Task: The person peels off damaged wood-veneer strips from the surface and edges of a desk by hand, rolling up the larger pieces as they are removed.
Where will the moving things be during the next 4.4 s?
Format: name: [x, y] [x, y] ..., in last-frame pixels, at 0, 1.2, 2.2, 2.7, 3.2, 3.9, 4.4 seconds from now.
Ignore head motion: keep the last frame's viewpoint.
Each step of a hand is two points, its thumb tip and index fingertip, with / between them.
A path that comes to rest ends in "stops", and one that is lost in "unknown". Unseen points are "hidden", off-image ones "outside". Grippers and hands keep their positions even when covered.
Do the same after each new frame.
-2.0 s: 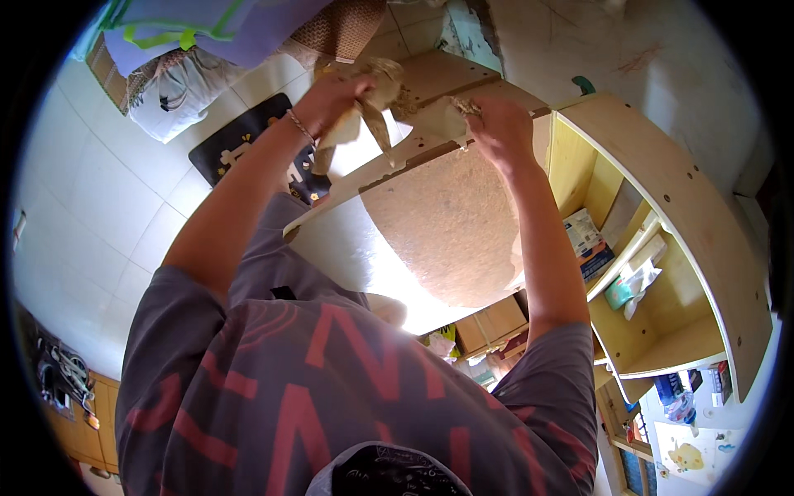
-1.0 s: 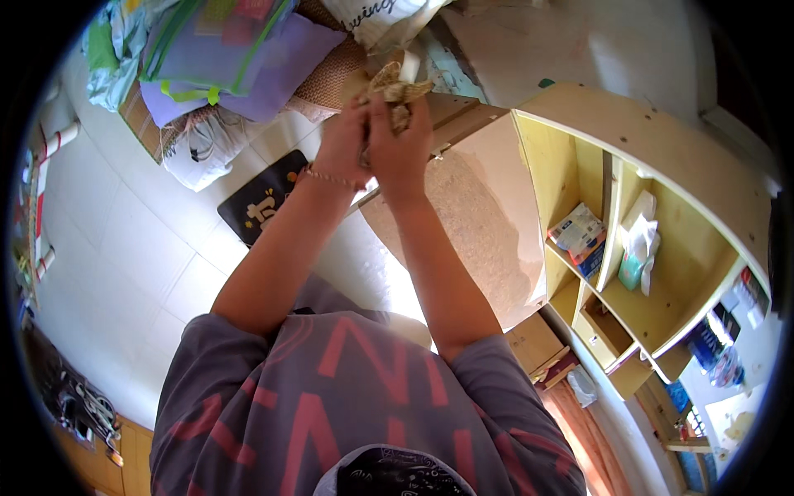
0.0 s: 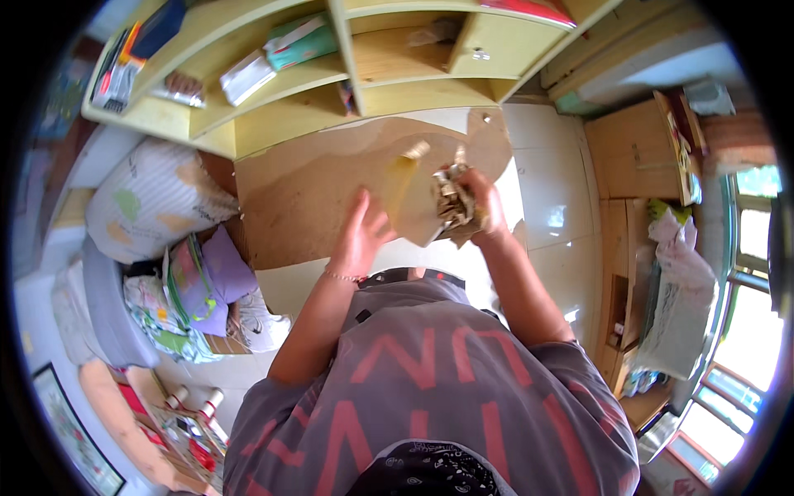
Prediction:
crumpled bundle of veneer strips: [452, 201] [577, 171] hidden hidden hidden hidden hidden
left hand: [362, 198]/[366, 191] [426, 188]/[415, 182] [372, 167]/[353, 146] stops
right hand: [455, 178]/[444, 172] [569, 178]/[572, 185] [469, 138]/[468, 137] [468, 137]/[467, 134] [468, 137]/[467, 133] [471, 133]/[470, 128] [464, 128]/[464, 125]

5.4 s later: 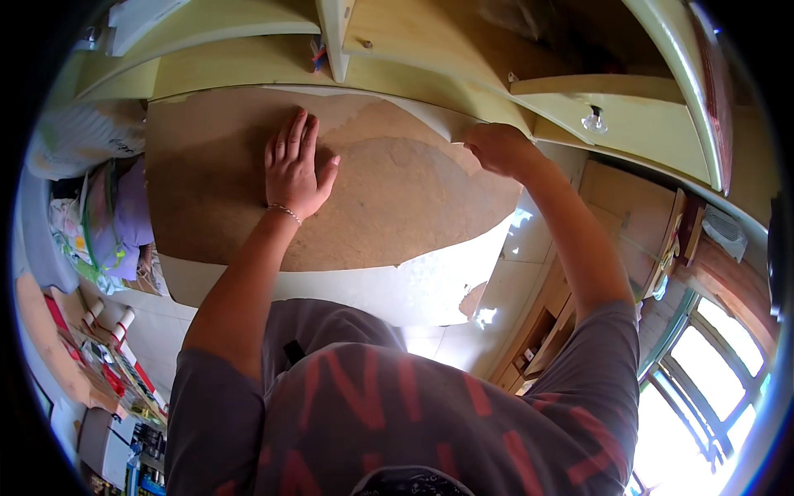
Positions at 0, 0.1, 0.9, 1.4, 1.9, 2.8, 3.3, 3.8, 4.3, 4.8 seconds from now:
cream veneer strip: [440, 120] [437, 117] [450, 120] [439, 117] [414, 89] [382, 247] [417, 299] [446, 288] [542, 280] [500, 281]
small curled veneer scrap: [514, 150] [514, 150] [514, 150] [514, 150] [514, 150] [514, 150] [514, 150] [514, 150] [497, 130] hidden
right hand: [470, 147]/[475, 146] [472, 144]/[476, 144] [490, 121]/[464, 149] [476, 108]/[471, 117] [385, 102]/[394, 114] [391, 277]/[373, 271] [431, 306]/[414, 313] [458, 306]/[442, 291] [528, 281]/[542, 282] [514, 281]/[515, 277]

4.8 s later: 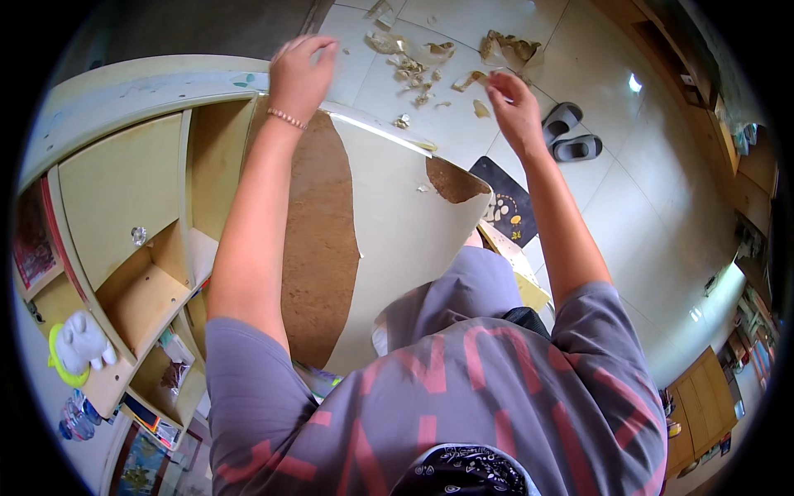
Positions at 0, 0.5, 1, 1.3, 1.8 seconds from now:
left hand: [328, 52]/[324, 34] [336, 294]/[334, 290] [362, 335]/[363, 331] [354, 357]/[354, 354] [344, 349]/[347, 342]
right hand: [486, 89]/[488, 81] [473, 199]/[476, 194] [369, 249]/[376, 239] [383, 232]/[389, 227] [336, 347]/[333, 346]

